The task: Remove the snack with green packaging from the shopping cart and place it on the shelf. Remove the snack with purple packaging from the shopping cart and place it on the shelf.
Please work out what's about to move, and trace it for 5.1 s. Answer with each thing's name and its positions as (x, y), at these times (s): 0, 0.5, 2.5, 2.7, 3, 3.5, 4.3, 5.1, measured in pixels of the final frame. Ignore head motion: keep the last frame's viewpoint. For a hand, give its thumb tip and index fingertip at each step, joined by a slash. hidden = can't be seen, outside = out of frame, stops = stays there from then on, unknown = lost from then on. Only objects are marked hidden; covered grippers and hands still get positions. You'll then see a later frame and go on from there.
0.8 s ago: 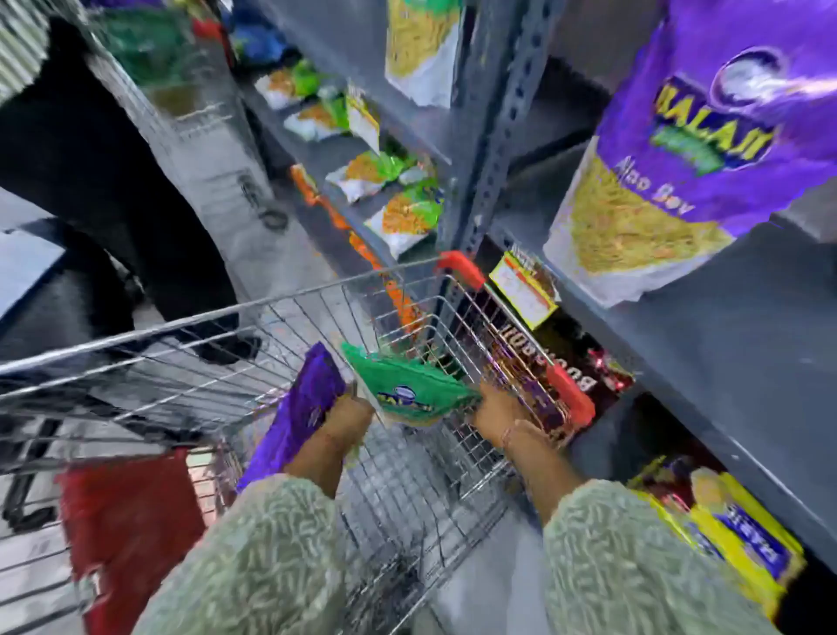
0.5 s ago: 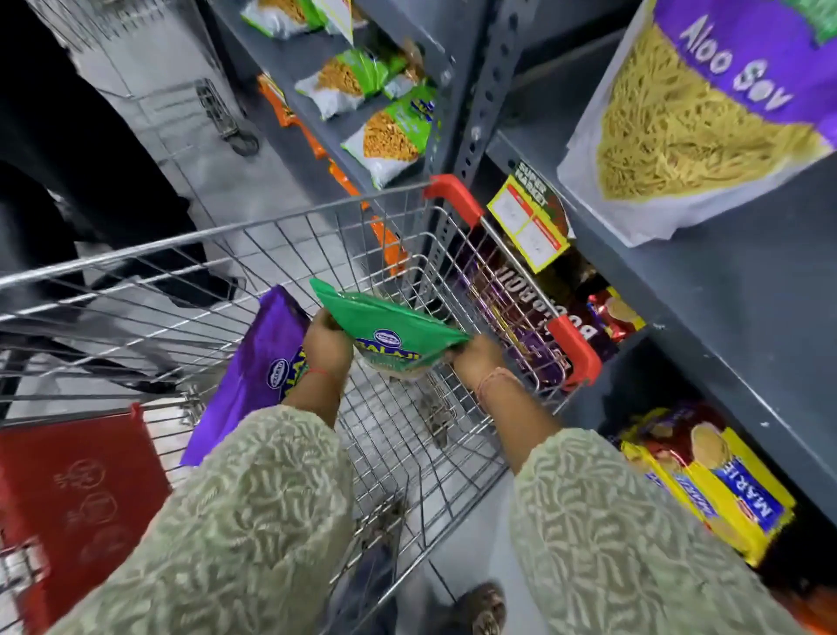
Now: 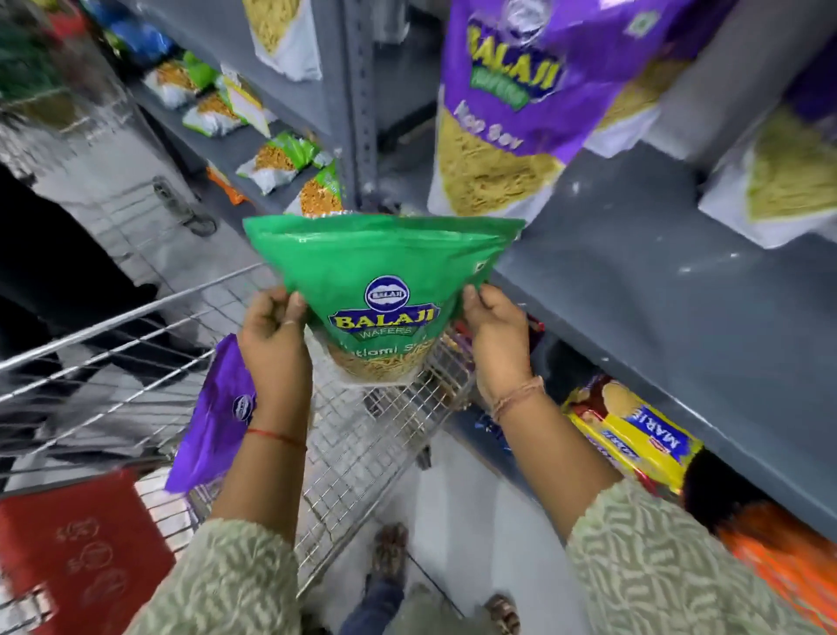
green Balaji Ratlami Sev pouch: (382, 299) outside hidden hidden hidden hidden outside outside
purple Balaji Aloo Sev pouch: (217, 416) (217, 416) (234, 415) (229, 412) (233, 396) (443, 228) outside (799, 227)
left hand: (303, 300)/(304, 300) outside (257, 463)/(245, 467) (239, 470)/(235, 471) (218, 449)/(213, 445) (340, 261)/(327, 274) (702, 168)/(707, 168) (607, 336)/(621, 274)
right hand: (463, 290)/(449, 300) outside (292, 361)/(285, 344) (267, 368)/(262, 364) (300, 365)/(291, 364) (518, 263)/(516, 255) outside (673, 375)/(711, 356)

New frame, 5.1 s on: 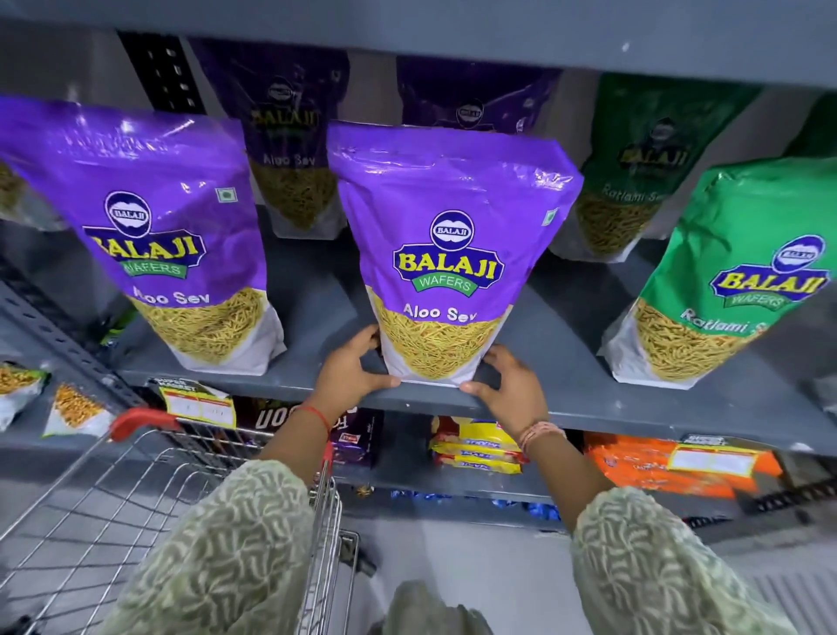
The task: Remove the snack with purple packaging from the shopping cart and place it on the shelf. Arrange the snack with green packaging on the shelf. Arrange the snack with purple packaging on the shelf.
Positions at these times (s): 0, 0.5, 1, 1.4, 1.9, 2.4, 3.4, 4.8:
green Balaji Ratlami Sev pouch: (739, 275) (739, 275) (739, 275) (752, 275) (825, 319) outside stops
purple Balaji Aloo Sev pouch: (447, 255) (444, 264) (433, 265) stops
left hand: (400, 384)/(385, 327) (393, 399)/(380, 344) (502, 421)/(485, 422) (643, 385)/(588, 332) (627, 422)/(602, 370) (679, 423)/(638, 378) outside/(810, 373) (198, 369)/(187, 346)
right hand: (458, 385)/(474, 354) (460, 393)/(474, 355) (652, 406)/(658, 409) (682, 385)/(700, 340) (694, 419)/(699, 384) (785, 446)/(808, 412) outside (255, 367)/(279, 329)

